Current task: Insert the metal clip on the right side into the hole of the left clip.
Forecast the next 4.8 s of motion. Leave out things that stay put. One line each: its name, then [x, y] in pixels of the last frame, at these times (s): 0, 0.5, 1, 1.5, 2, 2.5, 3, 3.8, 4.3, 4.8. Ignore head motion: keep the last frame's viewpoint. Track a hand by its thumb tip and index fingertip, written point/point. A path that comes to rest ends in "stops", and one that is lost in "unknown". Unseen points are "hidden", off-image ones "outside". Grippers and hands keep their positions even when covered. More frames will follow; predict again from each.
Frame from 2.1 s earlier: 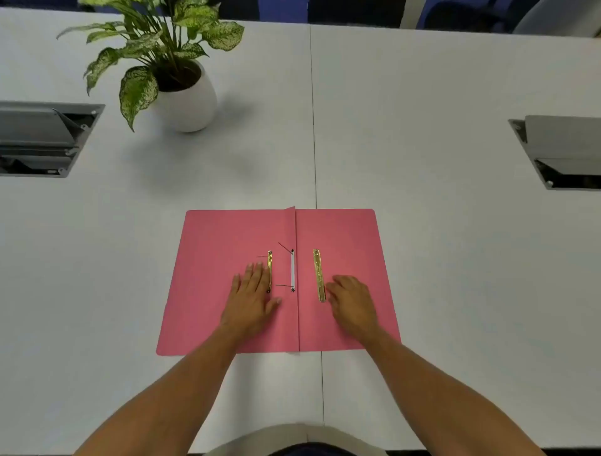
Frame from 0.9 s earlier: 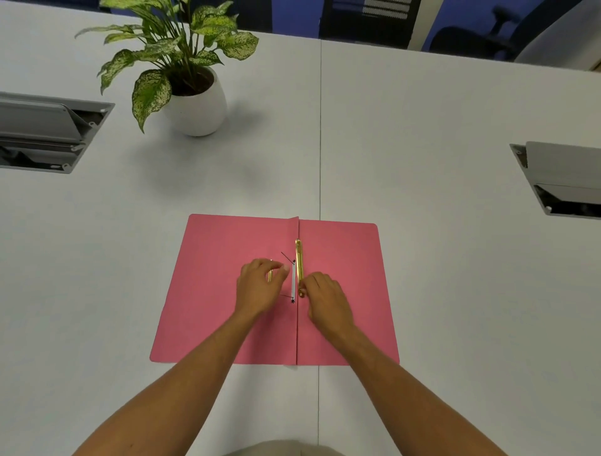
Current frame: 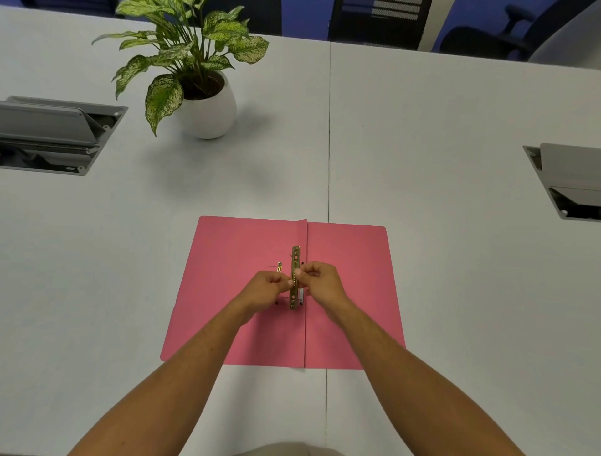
left hand: [290, 281]/[295, 287] [282, 288]/[295, 293] [287, 281]/[301, 291] [293, 291]/[298, 293] [295, 290]/[298, 293] [294, 289]/[301, 293] [292, 298]/[304, 290] [294, 296]/[303, 293] [292, 292]/[297, 296] [294, 290]/[299, 295]
right hand: [297, 272]/[295, 275] [296, 274]/[295, 277] [298, 272]/[298, 274] [298, 273]/[298, 273] [301, 274]/[300, 274] [301, 272]/[300, 272] [302, 271]/[302, 272] [300, 272]/[301, 271] [304, 261]/[303, 254] [300, 264]/[293, 262]

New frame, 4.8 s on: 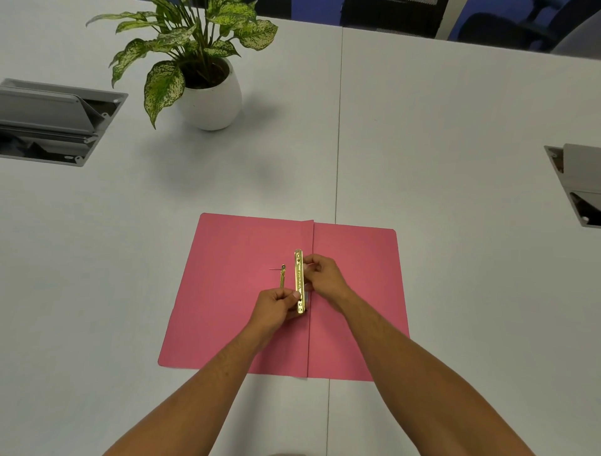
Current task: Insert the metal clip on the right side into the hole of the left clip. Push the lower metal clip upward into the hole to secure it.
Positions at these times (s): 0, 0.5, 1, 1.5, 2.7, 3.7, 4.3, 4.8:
gold metal fastener bar: [300, 281] [302, 283] [305, 288] stops
left hand: [298, 297]/[303, 301] [298, 298]/[303, 302] [301, 300]/[303, 309] [302, 302]/[300, 306] [303, 297]/[306, 285] stops
right hand: [305, 268]/[298, 267] [307, 268]/[298, 266] [309, 284]/[307, 270] [310, 284]/[309, 273] [308, 267]/[305, 267] [300, 266]/[301, 262] [306, 261]/[312, 260] [308, 262]/[311, 260]

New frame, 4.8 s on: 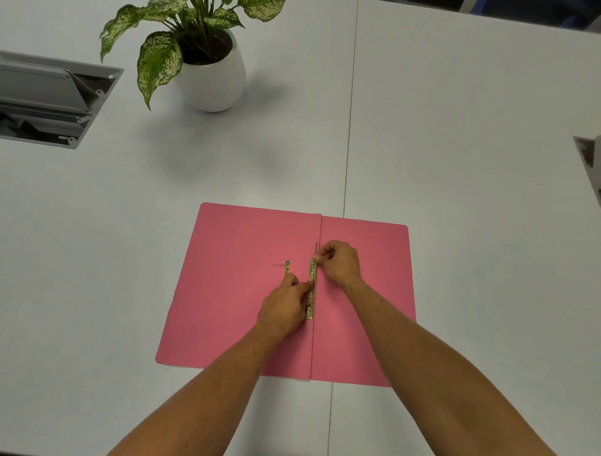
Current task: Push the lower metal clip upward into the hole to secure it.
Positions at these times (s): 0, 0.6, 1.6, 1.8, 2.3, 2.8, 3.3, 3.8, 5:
left hand: [309, 295]/[311, 284] [312, 293]/[311, 281] [312, 304]/[312, 281] [310, 303]/[312, 282] [311, 304]/[310, 281] [311, 304]/[309, 281] [314, 307]/[309, 281] [311, 307]/[309, 280] [301, 306]/[316, 280]
right hand: [314, 258]/[317, 257] [314, 294]/[316, 297] [314, 322]/[313, 321] [313, 322]/[309, 318] [315, 322]/[311, 323] [312, 328]/[308, 330] [319, 323]/[312, 316] [312, 325]/[309, 328] [321, 323]/[320, 311]

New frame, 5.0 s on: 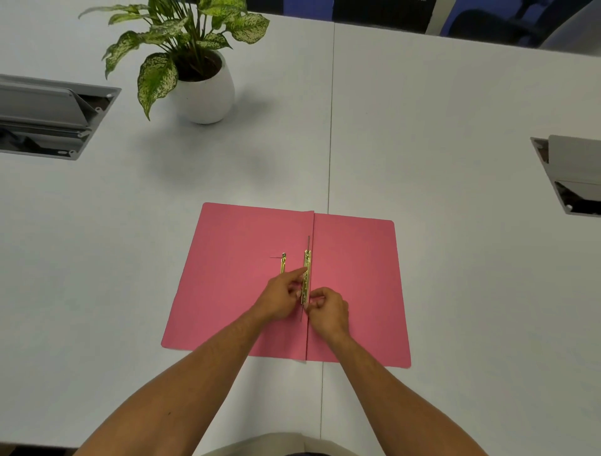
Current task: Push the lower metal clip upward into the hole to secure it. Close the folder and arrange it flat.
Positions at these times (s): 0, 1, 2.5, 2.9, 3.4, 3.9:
pink paper folder: [293, 283] [304, 281] [312, 263] [293, 255] [277, 241] [277, 241]
left hand: [291, 293]/[305, 269] [232, 280]/[191, 263] [276, 289]/[264, 270] [248, 282]/[239, 259] [230, 270]/[225, 250] [230, 268]/[224, 251]
right hand: [310, 307]/[309, 296] [346, 295]/[389, 279] [352, 280]/[356, 274] [321, 296]/[337, 266] [304, 281]/[316, 253] [306, 275]/[322, 250]

